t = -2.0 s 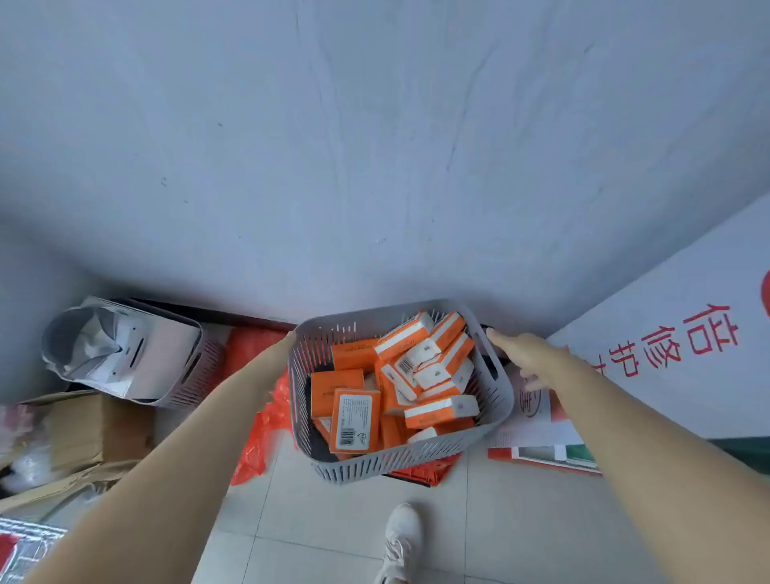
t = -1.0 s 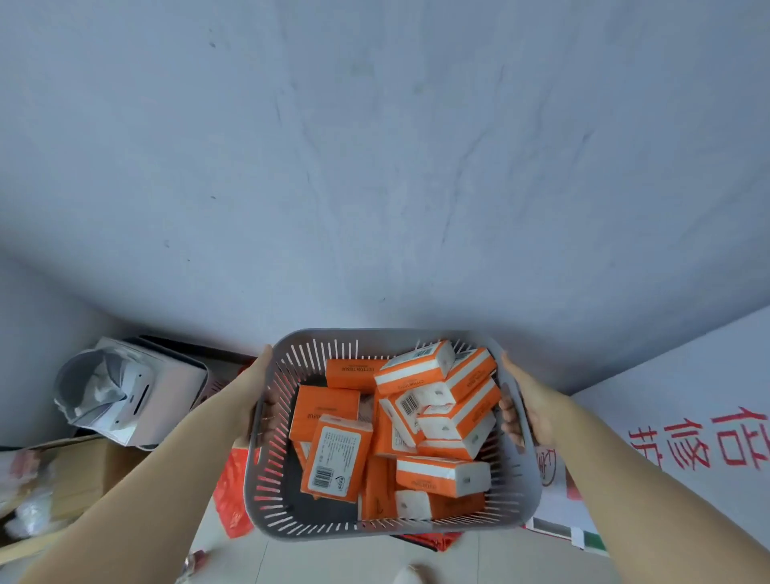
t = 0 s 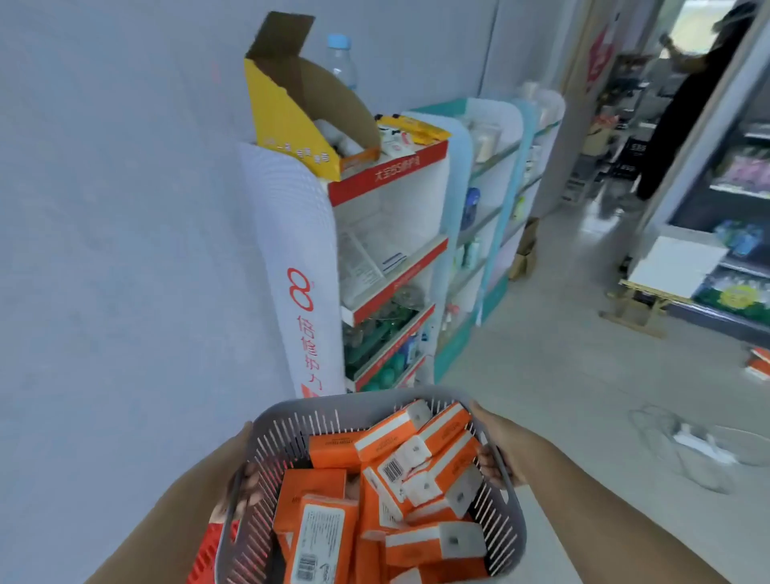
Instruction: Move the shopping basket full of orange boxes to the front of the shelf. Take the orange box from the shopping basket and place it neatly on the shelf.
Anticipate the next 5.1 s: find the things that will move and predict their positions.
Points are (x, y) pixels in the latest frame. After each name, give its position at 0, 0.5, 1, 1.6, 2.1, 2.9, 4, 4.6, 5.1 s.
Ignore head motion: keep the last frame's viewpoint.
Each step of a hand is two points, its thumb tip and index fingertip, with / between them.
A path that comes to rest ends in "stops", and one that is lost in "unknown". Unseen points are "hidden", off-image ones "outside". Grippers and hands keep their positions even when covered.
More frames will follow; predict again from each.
gray plastic shopping basket: (373, 494) (681, 487) (756, 405) (742, 269) (755, 217) (749, 169) (746, 185) (740, 192) (739, 193)
left hand: (252, 418)/(236, 474) (526, 366)/(522, 395) (631, 319)/(620, 344) (671, 235)/(659, 246) (687, 198)/(681, 207) (706, 161)/(692, 172) (696, 187)/(690, 192) (694, 194)/(680, 199) (713, 202)/(712, 201)
right hand: (469, 396)/(486, 450) outside outside outside outside outside outside (766, 205)/(768, 217) (752, 189)/(756, 191)

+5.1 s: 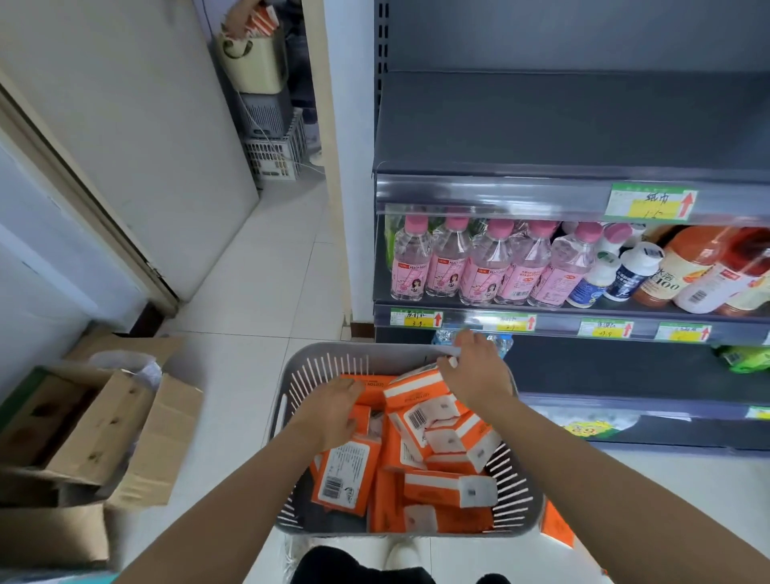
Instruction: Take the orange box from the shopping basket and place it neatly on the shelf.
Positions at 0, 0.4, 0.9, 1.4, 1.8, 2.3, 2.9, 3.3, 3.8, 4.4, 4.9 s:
orange cotton tissue box: (346, 472) (348, 490) (338, 377) (374, 385) (338, 423) (361, 426) (354, 401) (368, 269) (415, 156) (454, 69) (446, 78)
orange cotton tissue box: (417, 387) (414, 390) (451, 371) (408, 366) (454, 366) (450, 369) (458, 355) (423, 307) (459, 193) (585, 69) (512, 76)
left hand: (364, 415)/(368, 389) (351, 481)/(355, 442) (332, 379)/(323, 357) (348, 397)/(354, 350) (381, 426)/(369, 383) (355, 460)/(322, 397) (348, 395)/(347, 376) (366, 213)/(373, 213) (356, 101)/(377, 79) (460, 1)/outside (446, 14)/outside
right hand: (443, 354)/(457, 337) (413, 396)/(425, 357) (381, 369)/(390, 346) (418, 377)/(423, 365) (447, 357)/(462, 332) (434, 379)/(447, 340) (443, 350)/(466, 321) (421, 296)/(416, 280) (457, 125)/(440, 132) (619, 11)/(632, 3) (538, 55)/(548, 32)

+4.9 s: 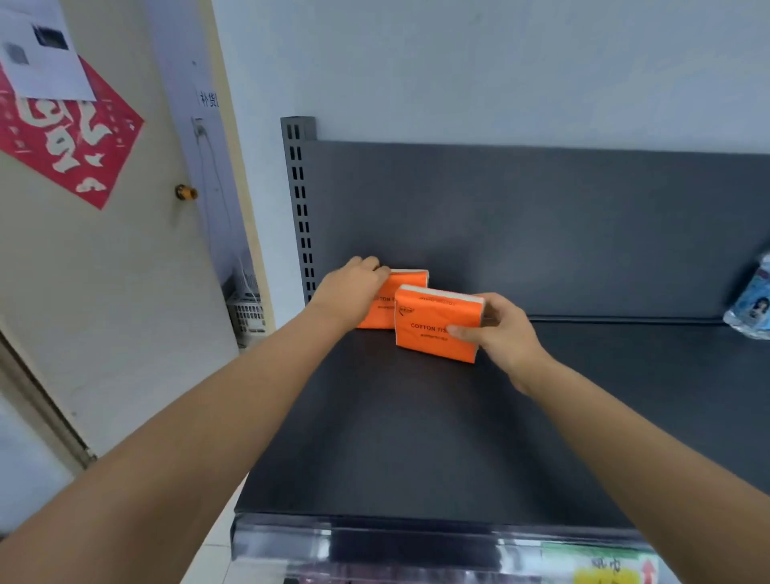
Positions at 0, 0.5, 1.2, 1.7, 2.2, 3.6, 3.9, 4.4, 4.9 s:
orange cotton tissue box: (391, 297) (390, 277) (391, 268) stops
orange cotton tissue box: (439, 323) (388, 314) (393, 299) stops
orange cotton tissue box: outside outside outside outside outside outside outside (297, 364) (382, 330)
orange cotton tissue box: outside outside outside outside outside outside outside (433, 524) (489, 387)
left hand: (362, 283)/(385, 263) (353, 307)/(375, 270) (332, 315)/(332, 259) (208, 583)/(184, 428) outside outside outside (172, 419)/(195, 403) (354, 327)/(353, 323)
right hand: (448, 332)/(458, 307) (397, 318)/(410, 264) (416, 312)/(440, 260) (255, 580)/(331, 483) outside outside outside (470, 556)/(489, 544) (519, 382)/(509, 380)

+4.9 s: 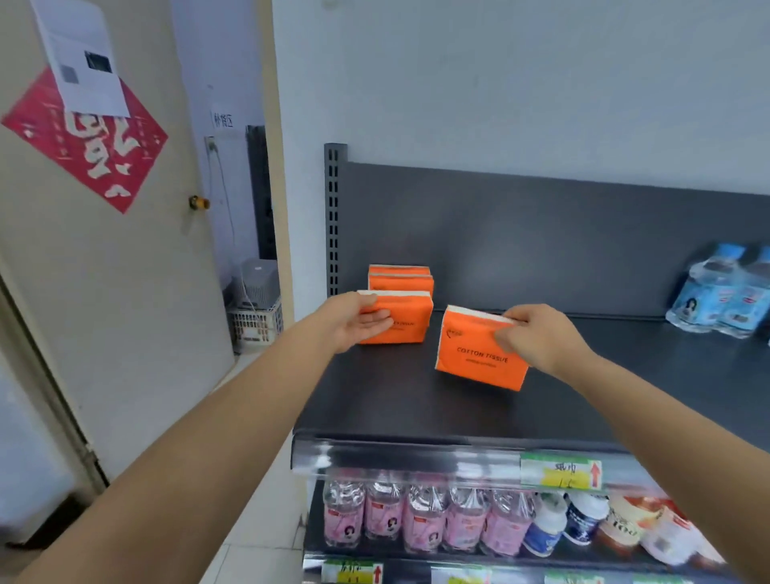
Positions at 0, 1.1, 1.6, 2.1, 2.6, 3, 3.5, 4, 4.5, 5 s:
orange cotton tissue box: (395, 317) (397, 292) stops
orange cotton tissue box: (484, 348) (397, 323) (403, 311) stops
orange cotton tissue box: outside outside outside outside outside outside outside outside outside (251, 521)
orange cotton tissue box: outside outside outside outside outside outside outside outside outside (430, 532)
left hand: (380, 304)/(379, 302) (366, 288)/(377, 314) (362, 296)/(346, 279) (287, 445)/(259, 390) outside outside outside outside outside (238, 517)/(258, 456)
right hand: (505, 340)/(499, 341) (393, 336)/(427, 278) (408, 341)/(434, 291) (297, 508)/(349, 431) outside outside outside outside outside (347, 566)/(362, 515)

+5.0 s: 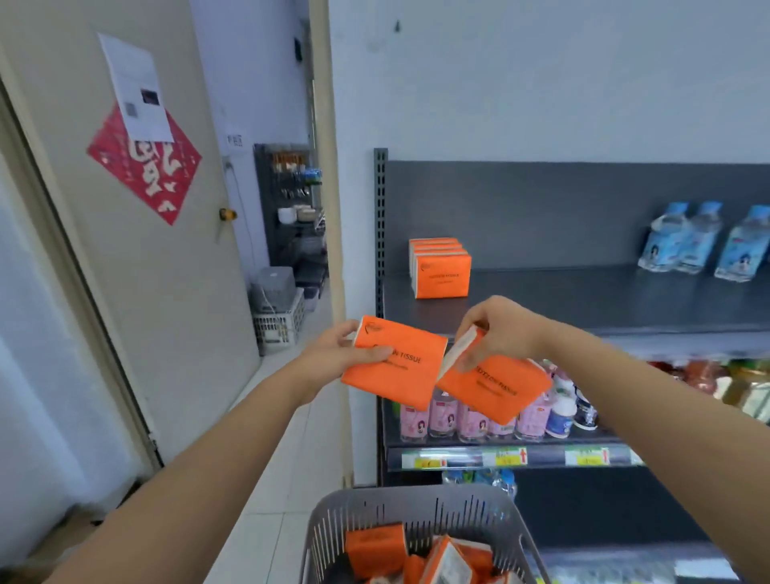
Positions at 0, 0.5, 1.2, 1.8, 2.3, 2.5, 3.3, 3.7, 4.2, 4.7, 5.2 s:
orange cotton tissue box: (395, 361) (441, 287) (448, 285) (452, 269) stops
orange cotton tissue box: (493, 378) (533, 280) (511, 285) (458, 291) stops
orange cotton tissue box: (448, 565) (448, 565) (448, 565) (448, 565) (448, 565) (448, 565) (448, 565) (448, 565) (448, 573) (446, 545) (406, 455)
orange cotton tissue box: outside outside outside outside outside outside outside outside outside (472, 577) (450, 510)
left hand: (391, 353)/(387, 334) (435, 278)/(423, 270) (442, 280)/(418, 256) (457, 299)/(441, 253) (456, 288)/(439, 267) (454, 301)/(435, 275) (417, 337)/(369, 317) (386, 490)/(346, 464) outside/(455, 555) outside/(445, 530) (393, 419)/(403, 445)
right hand: (457, 373)/(459, 351) (527, 255)/(541, 253) (501, 260)/(504, 258) (466, 306)/(467, 255) (466, 303)/(468, 282) (464, 307)/(480, 283) (412, 385)/(434, 360) (429, 568)/(443, 541) outside/(488, 576) outside/(468, 541) (442, 503)/(434, 444)

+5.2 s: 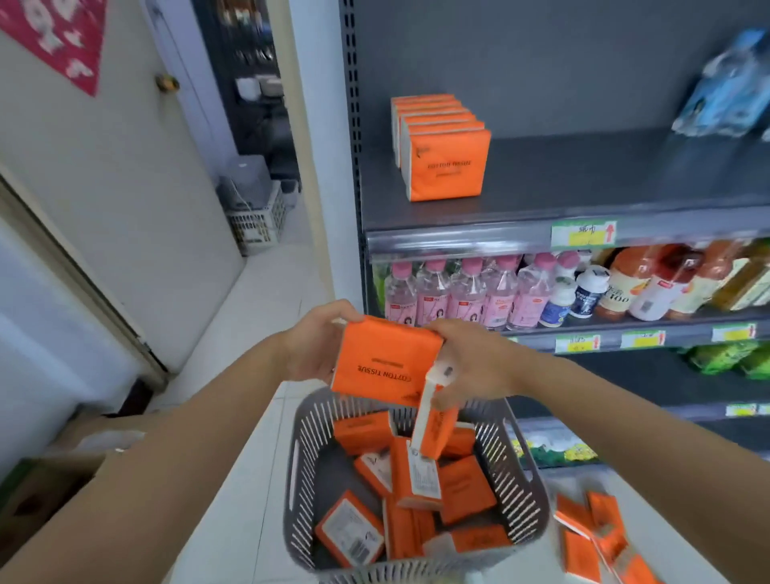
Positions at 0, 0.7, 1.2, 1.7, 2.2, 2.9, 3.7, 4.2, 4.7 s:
orange cotton tissue box: (385, 361) (458, 70) (523, 43) (512, 103) (521, 84) (532, 71) (549, 71) hidden hidden
orange cotton tissue box: (436, 412) (577, 181) (598, 115) (566, 132) (515, 132) (507, 124) (513, 125) (513, 125) hidden
left hand: (369, 322)/(385, 347) (439, 93)/(429, 90) (517, 38)/(464, 10) (514, 106)/(516, 85) (519, 77)/(504, 97) (525, 97)/(513, 71) (432, 254)/(375, 193) (393, 431)/(354, 387) (387, 480)/(414, 437)
right hand: (427, 405)/(419, 344) (584, 158)/(584, 135) (608, 83)/(629, 101) (593, 85)/(583, 123) (544, 83)/(533, 121) (542, 84)/(548, 106) (433, 271)/(474, 254) (415, 455)/(449, 424) (449, 547)/(451, 528)

